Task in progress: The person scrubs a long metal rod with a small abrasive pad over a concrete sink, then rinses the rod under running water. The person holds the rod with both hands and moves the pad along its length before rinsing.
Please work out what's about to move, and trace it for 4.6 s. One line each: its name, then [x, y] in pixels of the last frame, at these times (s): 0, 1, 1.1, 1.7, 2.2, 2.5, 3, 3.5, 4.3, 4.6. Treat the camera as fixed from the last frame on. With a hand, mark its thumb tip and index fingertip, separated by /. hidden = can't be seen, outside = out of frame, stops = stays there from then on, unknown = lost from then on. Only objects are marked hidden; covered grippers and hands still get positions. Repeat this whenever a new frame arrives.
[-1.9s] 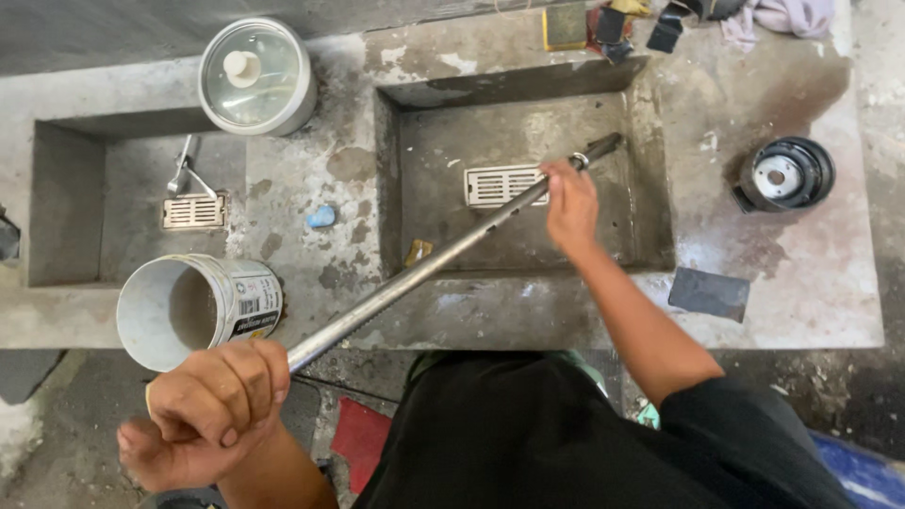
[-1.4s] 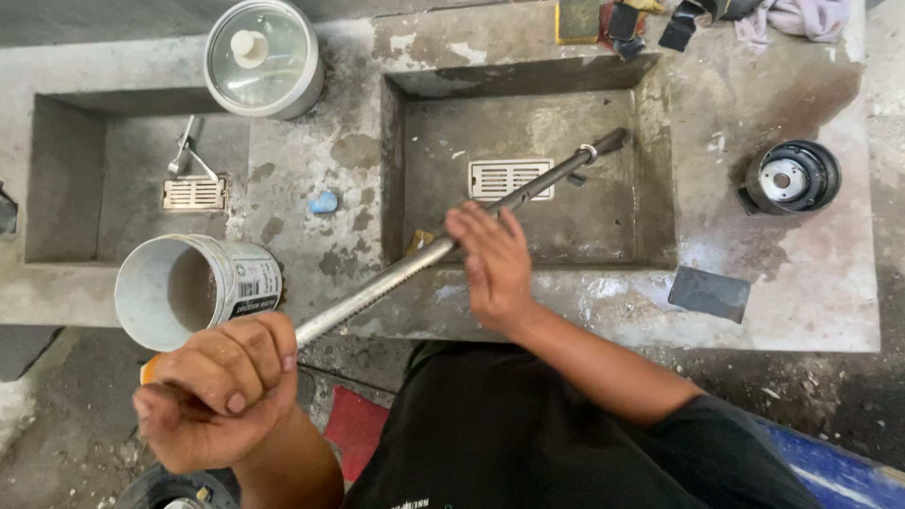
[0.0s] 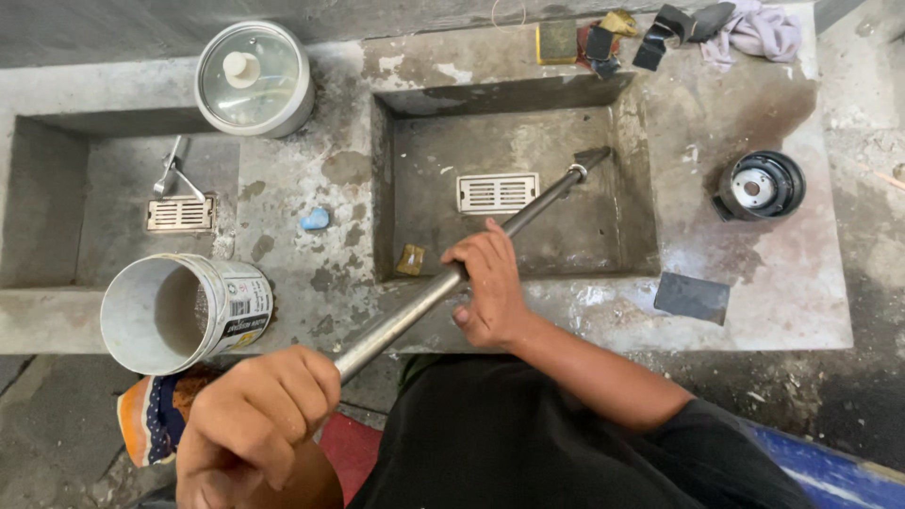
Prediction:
long toothed metal rod: [431, 294] [402, 286] [401, 285] [409, 254] [417, 243] [422, 246] [466, 272] [453, 272] [466, 284] [440, 259]
left hand: [226, 489]/[269, 474] [116, 420]/[228, 410] [123, 433]/[225, 399] [199, 371]/[186, 368] [217, 394]/[174, 370] [191, 397]/[200, 364] [288, 444]/[289, 441] [276, 434]/[293, 438] [332, 456]/[326, 385] [153, 438]/[260, 429]
right hand: [462, 305]/[453, 258] [425, 314]/[419, 260] [435, 309]/[423, 252] [471, 249]/[461, 207] [493, 199]/[487, 188] [501, 185]/[494, 191] [446, 335]/[429, 274] [537, 198]/[522, 180] [457, 338]/[439, 269] [504, 217]/[494, 197]

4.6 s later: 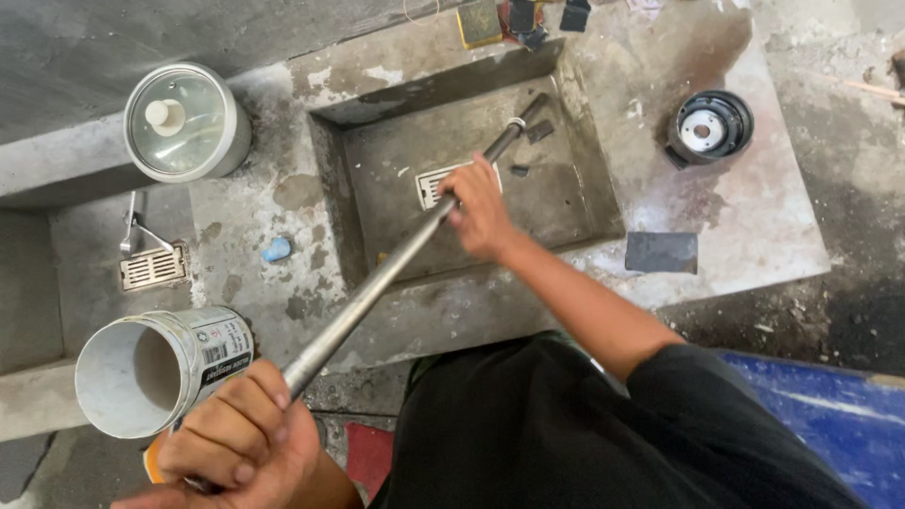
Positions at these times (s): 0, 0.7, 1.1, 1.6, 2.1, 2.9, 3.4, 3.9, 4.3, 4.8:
long toothed metal rod: [392, 267] [409, 283] [399, 280] [382, 286] [399, 299] [388, 310] [404, 306] [394, 323] [404, 318] [405, 327]
small dark abrasive pad: hidden hidden [483, 203] hidden hidden hidden [451, 252] [409, 301] [442, 269] [428, 293]
left hand: [125, 504]/[237, 472] outside [157, 497]/[197, 497] outside/[203, 490] outside outside outside/[278, 508] outside/[300, 500] outside/[311, 500] outside
right hand: [452, 210]/[444, 191] [479, 185]/[474, 199] [483, 200]/[474, 186] [495, 169]/[480, 165] [449, 237]/[438, 248] [435, 248]/[432, 254] [440, 288]/[442, 239] [396, 365]/[402, 294] [423, 303]/[425, 262] [432, 290]/[421, 287]

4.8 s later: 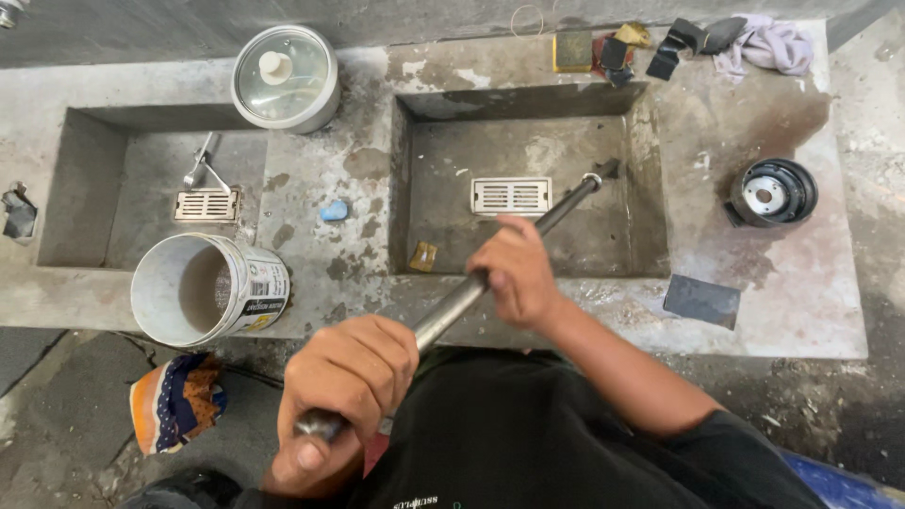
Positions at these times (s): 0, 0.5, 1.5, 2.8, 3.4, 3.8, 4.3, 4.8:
long toothed metal rod: [467, 293] [456, 294] [432, 273] [421, 147] [414, 168] [421, 177] stops
small dark abrasive pad: [482, 276] [465, 284] hidden hidden [539, 132] [497, 153] [511, 160] hidden
left hand: [312, 457]/[360, 437] [291, 456]/[341, 434] [225, 379]/[288, 384] [215, 153]/[265, 159] [185, 178]/[228, 181] [188, 202]/[236, 210] [181, 205]/[238, 218] [199, 211]/[246, 226]
right hand: [491, 271]/[473, 271] [474, 288]/[462, 278] [553, 190]/[542, 196] unknown

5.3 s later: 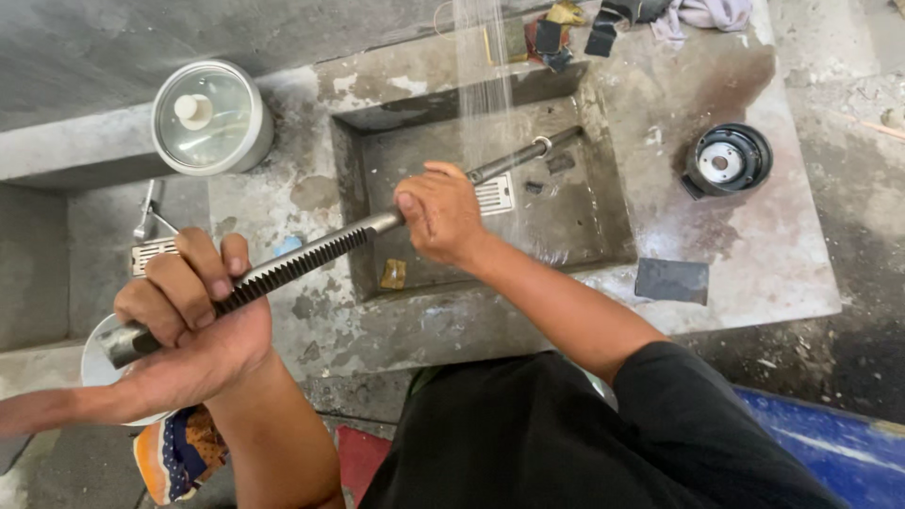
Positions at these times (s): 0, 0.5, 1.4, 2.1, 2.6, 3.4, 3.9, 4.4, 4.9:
long toothed metal rod: [375, 225] [376, 232] [368, 225] [367, 230] [376, 224] [391, 250] [413, 268] [580, 137] [692, 142]
left hand: [16, 403]/[170, 343] [12, 357]/[187, 353] [14, 328]/[157, 330] [6, 375]/[138, 338] [62, 331]/[175, 322] [163, 355]/[220, 371] [137, 447]/[188, 465] [343, 206]/[360, 213] [458, 162]/[497, 148]
right hand: [405, 194]/[410, 206] [511, 141]/[505, 152] [518, 138]/[512, 147] [341, 232]/[340, 230] [478, 153]/[477, 166] [495, 151]/[502, 156] [510, 166]/[526, 175] [654, 74]/[670, 86] [883, 69]/outside

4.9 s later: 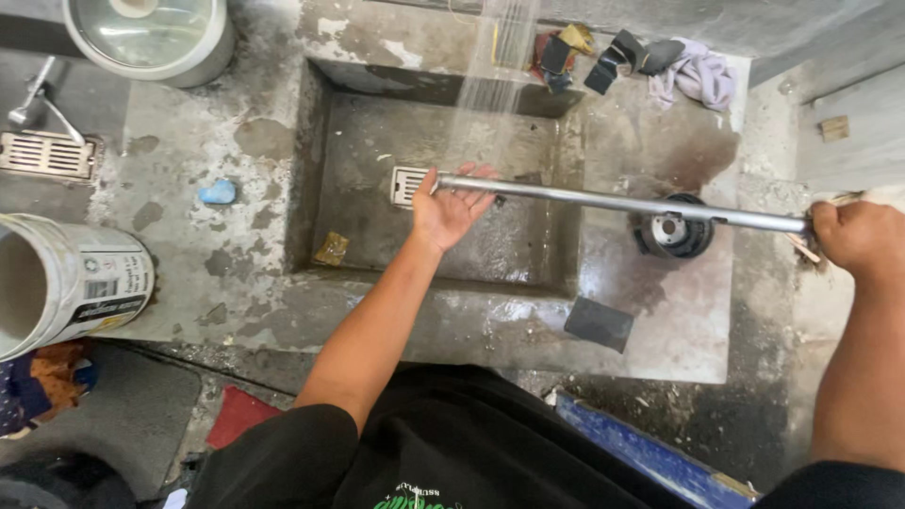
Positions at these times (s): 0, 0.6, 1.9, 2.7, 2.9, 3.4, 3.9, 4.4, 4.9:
long toothed metal rod: [651, 206] [647, 286] [523, 234] [516, 237] [516, 235] [516, 233] [525, 234] stops
left hand: [434, 157]/[477, 156] [434, 144]/[455, 164] [310, 161]/[318, 145] [319, 163]/[348, 172] [322, 162]/[356, 172] [326, 165]/[350, 175] [437, 218]/[416, 186] [472, 223]/[465, 211] [471, 211]/[454, 213]
right hand: [808, 192]/[823, 228] [728, 294]/[731, 317] [582, 216]/[588, 236] [435, 239]/[471, 197] [411, 226]/[434, 181] [447, 234]/[493, 224] [468, 209]/[470, 193] [525, 210]/[536, 223] [529, 212]/[537, 221]

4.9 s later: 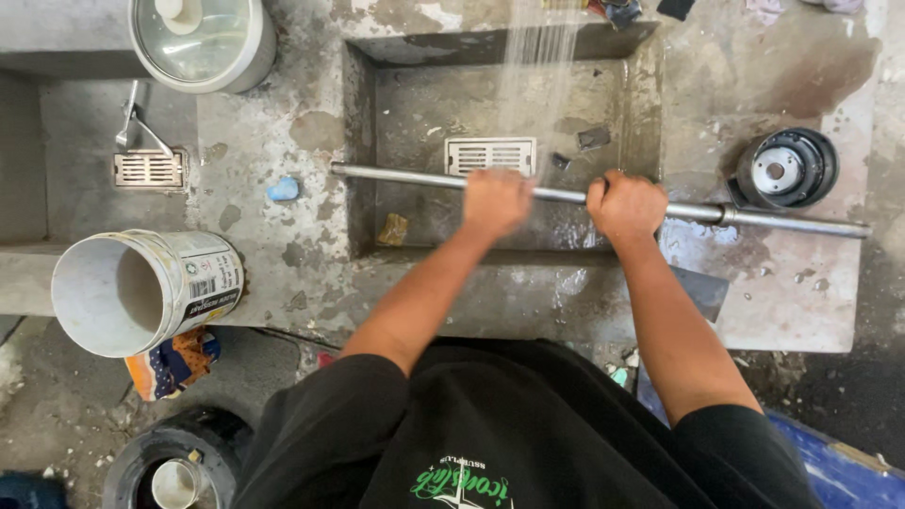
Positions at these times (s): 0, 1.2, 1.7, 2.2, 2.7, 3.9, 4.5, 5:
long toothed metal rod: [597, 199] [601, 200] [604, 197] [605, 190] [605, 187] stops
left hand: [531, 178]/[513, 181] [472, 172]/[453, 172] [410, 161]/[397, 163] [527, 179]/[511, 172] [453, 160]/[437, 155] [538, 167]/[521, 166] [536, 166]/[515, 163] [410, 154]/[389, 151]
right hand: [597, 172]/[607, 181] [598, 169]/[608, 178] [597, 170]/[607, 179] [597, 165]/[604, 173] [591, 158]/[598, 166] [603, 153]/[613, 153] stops

